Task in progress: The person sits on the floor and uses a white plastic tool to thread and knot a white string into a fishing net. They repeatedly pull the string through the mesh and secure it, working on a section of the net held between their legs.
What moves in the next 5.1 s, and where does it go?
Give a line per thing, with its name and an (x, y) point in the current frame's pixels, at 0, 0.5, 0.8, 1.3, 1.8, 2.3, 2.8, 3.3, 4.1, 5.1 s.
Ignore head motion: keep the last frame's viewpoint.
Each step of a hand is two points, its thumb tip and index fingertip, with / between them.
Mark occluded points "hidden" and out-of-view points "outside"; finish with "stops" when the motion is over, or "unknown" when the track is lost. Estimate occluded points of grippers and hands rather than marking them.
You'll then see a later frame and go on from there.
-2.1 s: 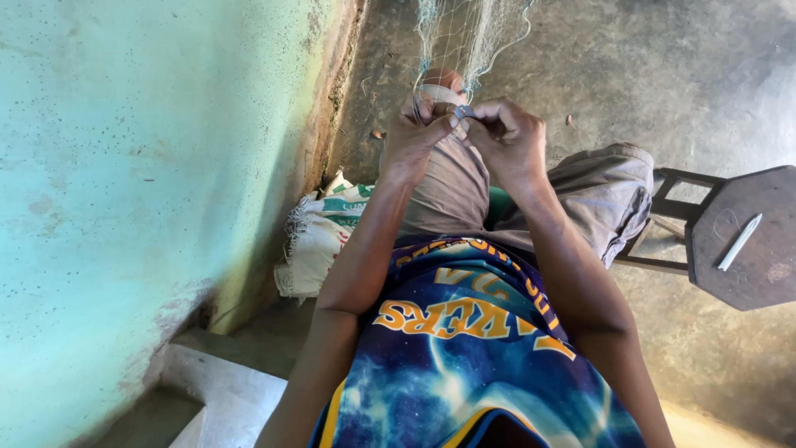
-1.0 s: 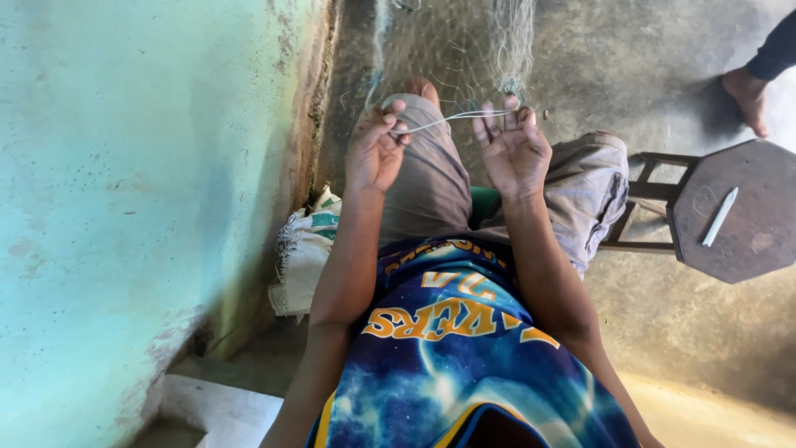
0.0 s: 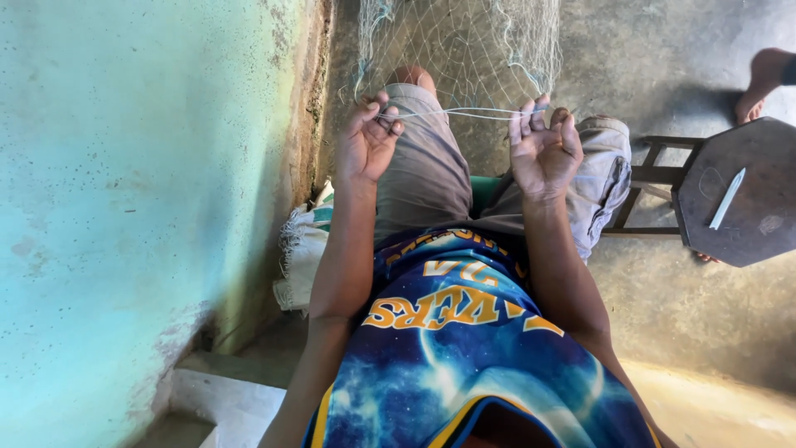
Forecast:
fishing net with edge cord: (460, 52) (469, 32) (467, 13) outside outside outside outside outside outside outside
white plastic netting needle: (728, 199) (728, 199) (728, 199) (728, 199) (728, 199) (728, 199) (726, 198) (721, 174) (527, 100) (785, 57)
small razor blade: hidden hidden hidden (523, 126) (708, 214) (720, 189) (730, 165) stops
left hand: (377, 105)/(368, 101) (367, 109)/(362, 103) (359, 117)/(353, 112) (321, 115)/(339, 123) (373, 111)/(379, 121) (385, 104)/(389, 115) (397, 104)/(400, 114) (426, 117)/(423, 115) (469, 113)/(468, 108) (463, 110)/(464, 114)
right hand: (570, 122)/(563, 114) (580, 133)/(578, 125) (567, 132)/(566, 128) (530, 127)/(532, 129) (711, 215)/(702, 215) (766, 174)/(762, 178) (726, 198)/(726, 200) (702, 174)/(706, 177) (521, 115)/(525, 103) (775, 57)/(754, 73)

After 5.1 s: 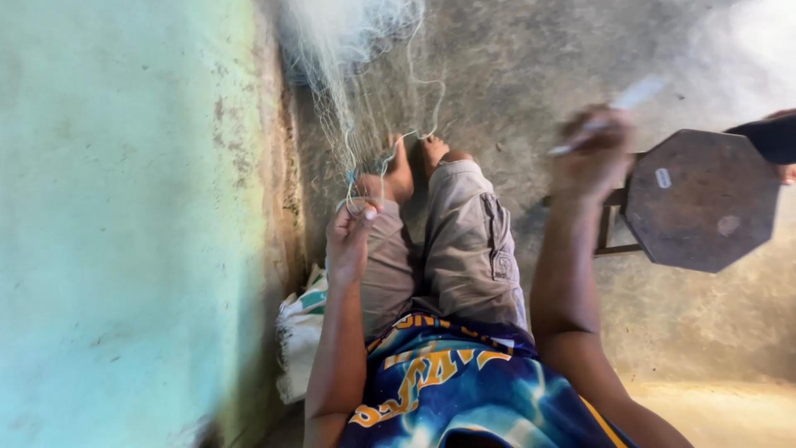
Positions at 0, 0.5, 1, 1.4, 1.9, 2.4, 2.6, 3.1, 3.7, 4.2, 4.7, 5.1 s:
fishing net with edge cord: (361, 75) (361, 96) (397, 108) (384, 121) (381, 130) (373, 125) (371, 128) (372, 128) (364, 122) (311, 113) (310, 124) (313, 118)
white plastic netting needle: (607, 117) (435, 176) (490, 198) (480, 197) (469, 196) (465, 197) (459, 198) (453, 198) (438, 196) (421, 193) (333, 193) (328, 199)
left hand: (370, 209)/(375, 210) (350, 202)/(374, 206) (363, 167)/(369, 158) (345, 186)/(349, 176) (340, 202)/(348, 199) (334, 200)/(344, 197) (336, 204)/(339, 200) (359, 203)/(357, 199) (363, 212)/(360, 201) (316, 199)/(315, 194) (307, 210)/(308, 205) (317, 210)/(319, 202)
right hand: (612, 111)/(601, 126) (426, 170)/(401, 184) (488, 175)/(478, 170) (475, 176)/(466, 173) (460, 176)/(452, 173) (458, 177)/(448, 175) (450, 178)/(441, 177) (445, 179)/(435, 177) (425, 180)/(417, 180) (401, 197)/(404, 196) (346, 193)/(340, 180) (340, 193)/(333, 187)

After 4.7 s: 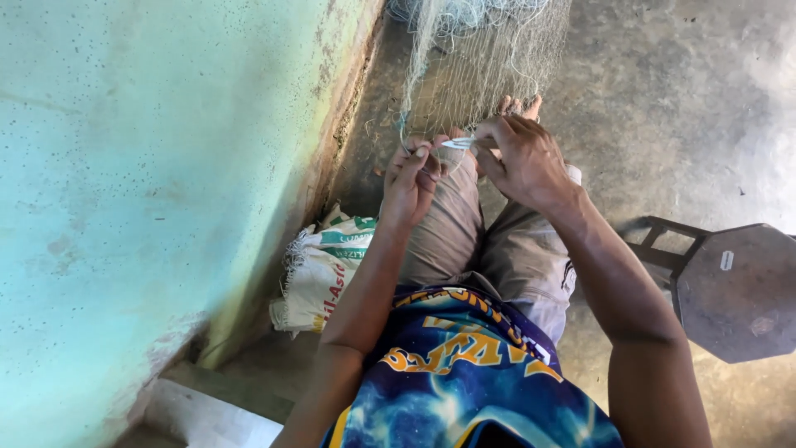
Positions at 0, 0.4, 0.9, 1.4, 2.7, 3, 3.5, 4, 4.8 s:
fishing net with edge cord: (479, 60) (480, 55) (487, 43) (492, 41) (496, 60) (494, 61) (487, 57) (483, 65) (492, 71)
white plastic netting needle: (470, 143) (463, 147) (428, 167) (497, 89) (505, 143) (502, 148) (495, 149) (490, 151) (501, 173)
left hand: (424, 150)/(427, 145) (430, 153)/(435, 147) (443, 156)/(446, 148) (452, 161)/(453, 151) (457, 153)/(455, 143) (460, 155)/(456, 146) (450, 153)/(446, 154) (456, 159)/(454, 156) (456, 160)/(456, 157)
right hand: (475, 149)/(479, 133) (471, 147)/(468, 138) (427, 170)/(433, 157) (500, 87)/(496, 78) (476, 158)/(472, 146) (468, 165)/(468, 158) (465, 168)/(474, 146) stops

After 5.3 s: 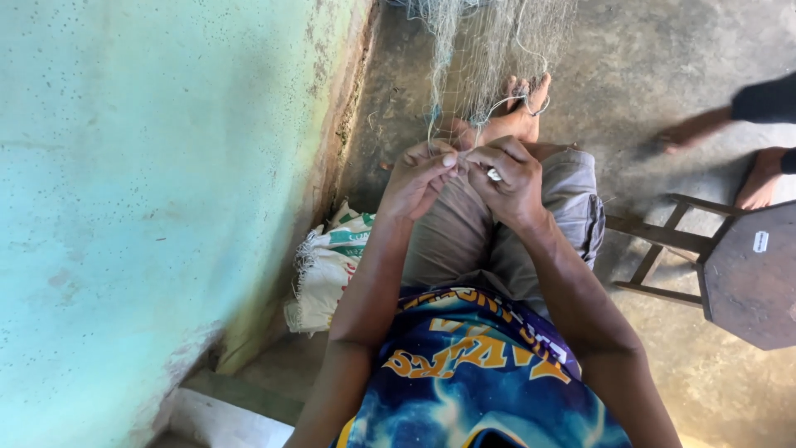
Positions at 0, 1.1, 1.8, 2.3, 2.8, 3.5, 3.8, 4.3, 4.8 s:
fishing net with edge cord: (488, 56) (488, 59) (486, 50) (483, 63) (481, 70) (478, 70) (473, 63) (484, 16) (470, 56)
white plastic netting needle: (495, 174) (481, 191) (493, 145) (552, 176) (623, 193) (577, 270) (576, 268) (410, 74) (313, 254)
left hand: (456, 159)/(455, 155) (453, 162)/(451, 154) (451, 160)/(448, 155) (451, 156)/(448, 152) (448, 158)/(443, 162) (443, 159)/(437, 161) stops
right hand: (471, 159)/(469, 157) (483, 173)/(472, 176) (490, 141)/(487, 134) (586, 183)/(576, 168) (662, 188)/(652, 182) (589, 275)/(578, 262) (584, 276)/(566, 262) (425, 78)/(410, 75) (427, 156)/(422, 160)

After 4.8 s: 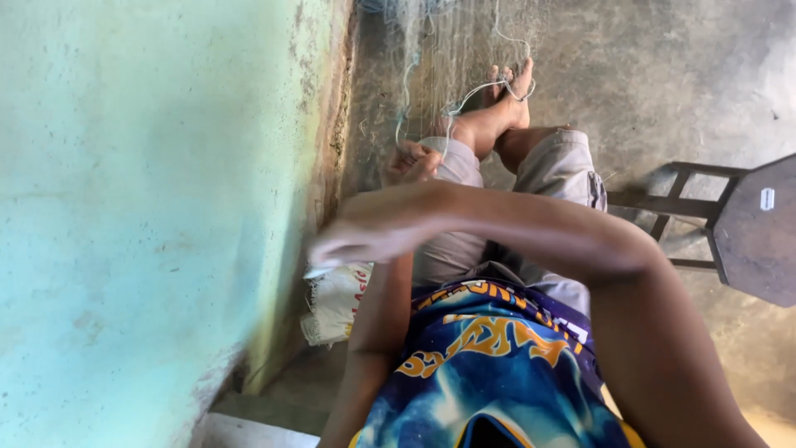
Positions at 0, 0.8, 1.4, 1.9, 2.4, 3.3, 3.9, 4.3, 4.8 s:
fishing net with edge cord: (454, 56) (474, 59) (475, 46) (473, 52) (478, 50) (466, 53) (463, 70) (463, 65) (475, 56)
white plastic netting needle: (323, 269) (468, 153) (468, 157) (483, 155) (462, 152) (519, 185) (477, 298) (475, 294) (576, 272)
right hand: (423, 158)/(419, 163) (465, 157)/(471, 147) (460, 150)/(465, 141) (487, 157)/(488, 142) (467, 152)/(471, 142) (530, 200)/(511, 175) (478, 301)/(463, 291) (475, 298)/(460, 292) (591, 268)/(563, 272)

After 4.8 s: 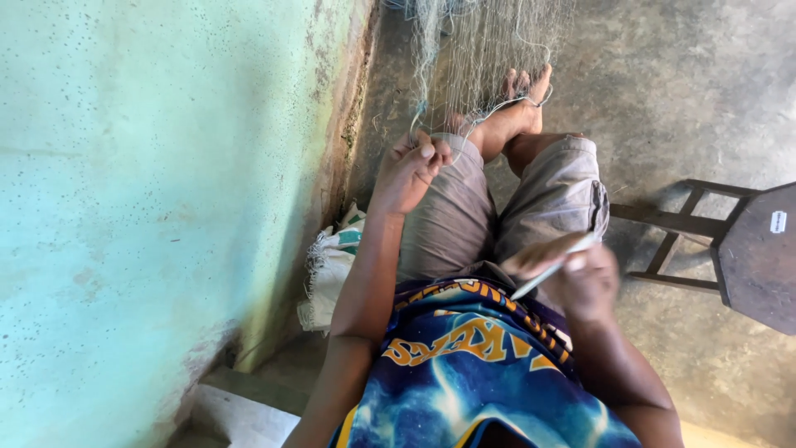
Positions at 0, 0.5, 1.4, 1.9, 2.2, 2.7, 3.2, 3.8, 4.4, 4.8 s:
fishing net with edge cord: (479, 52) (494, 52) (541, 50) (540, 61) (521, 55) (483, 62) (467, 70) (465, 78) (468, 75) (467, 69)
white plastic netting needle: (552, 266) (644, 233) (502, 168) (502, 168) (502, 168) hidden hidden hidden hidden hidden
small razor blade: (779, 221) (779, 221) (779, 221) (780, 220) (734, 227) (685, 195) (528, 174) (497, 173) stops
left hand: (438, 150)/(430, 151) (457, 162)/(447, 154) (461, 166)/(443, 158) (461, 166)/(449, 158) (468, 160)/(462, 152) (459, 161)/(447, 156) (447, 157)/(435, 147) (434, 147)/(424, 142) (436, 152)/(426, 145) (439, 153)/(427, 146)
right hand: (572, 267)/(545, 269) (668, 222)/(645, 221) (671, 212)/(674, 203) (722, 218)/(776, 220) (728, 230)/(735, 220) (696, 195)/(692, 199) (537, 174)/(537, 166) (502, 172)/(501, 168) (501, 173)/(499, 171) (504, 170)/(503, 165)

